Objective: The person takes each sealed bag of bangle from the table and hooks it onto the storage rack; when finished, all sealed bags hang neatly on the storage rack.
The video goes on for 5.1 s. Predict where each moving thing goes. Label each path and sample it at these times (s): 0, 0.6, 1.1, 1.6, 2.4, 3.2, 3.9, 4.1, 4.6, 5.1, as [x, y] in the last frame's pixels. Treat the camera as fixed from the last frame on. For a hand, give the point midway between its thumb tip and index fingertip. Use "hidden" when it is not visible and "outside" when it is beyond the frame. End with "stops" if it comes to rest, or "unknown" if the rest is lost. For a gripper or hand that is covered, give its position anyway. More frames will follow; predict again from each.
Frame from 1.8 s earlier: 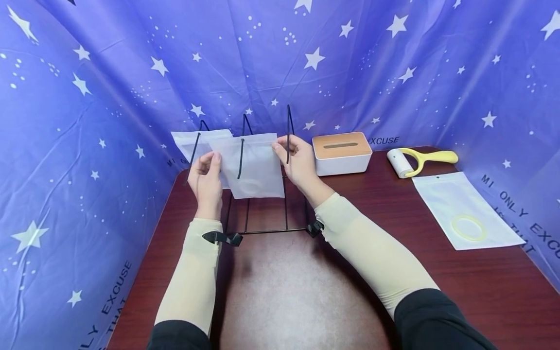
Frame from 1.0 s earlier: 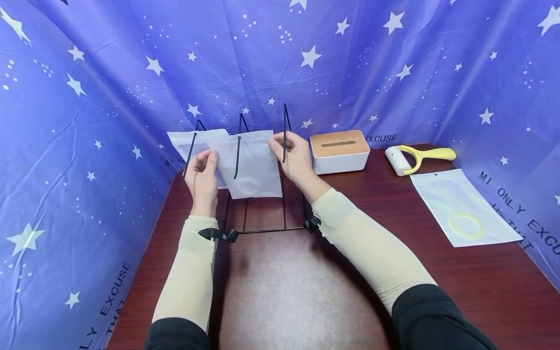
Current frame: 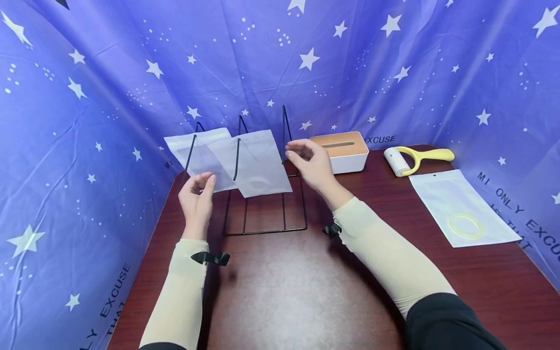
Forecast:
sealed bag with yellow bangle: [459, 206] [459, 206] [459, 206] [459, 206] [459, 206] [457, 208] [432, 221] [426, 221] [410, 229] [412, 229]
left hand: [214, 176] [216, 209] [220, 223] [226, 228] stops
right hand: [291, 148] [337, 154] [380, 148] [433, 140] [458, 169] [444, 198] [426, 214] [418, 216] [403, 217] [422, 192]

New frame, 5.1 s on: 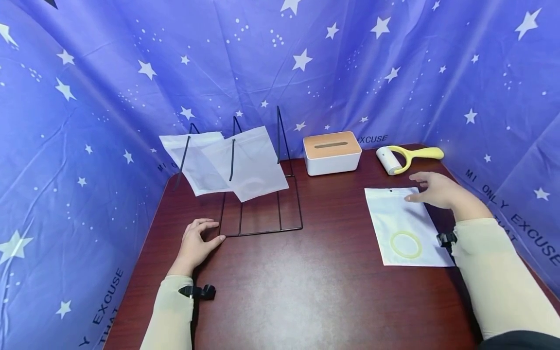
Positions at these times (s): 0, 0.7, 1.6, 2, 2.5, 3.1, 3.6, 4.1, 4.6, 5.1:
sealed bag with yellow bangle: [405, 227] [406, 226] [402, 223] [403, 218] [404, 209] [404, 198] [392, 176] [376, 179] [355, 179] [344, 182]
right hand: [414, 190] [411, 188] [417, 188] [423, 181] [434, 169] [444, 160] [441, 144] [427, 143] [404, 143] [391, 147]

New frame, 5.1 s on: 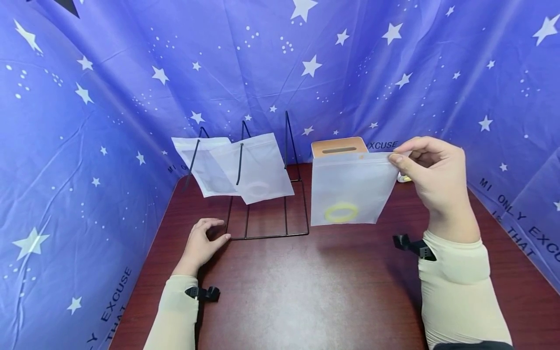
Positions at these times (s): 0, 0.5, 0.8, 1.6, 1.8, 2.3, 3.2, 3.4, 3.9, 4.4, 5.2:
sealed bag with yellow bangle: [352, 189] [337, 194] [326, 198] [302, 204] [296, 202] [292, 202] [289, 195] [288, 192] [289, 184] [290, 176] [289, 171]
left hand: [229, 230] [226, 207] [229, 203] [271, 197] [269, 194] [264, 192] [259, 185] [259, 181] [262, 171] [261, 164] [261, 158]
right hand: [401, 154] [383, 158] [368, 162] [338, 169] [334, 169] [333, 186] [324, 178] [323, 174] [320, 165] [319, 156] [318, 149]

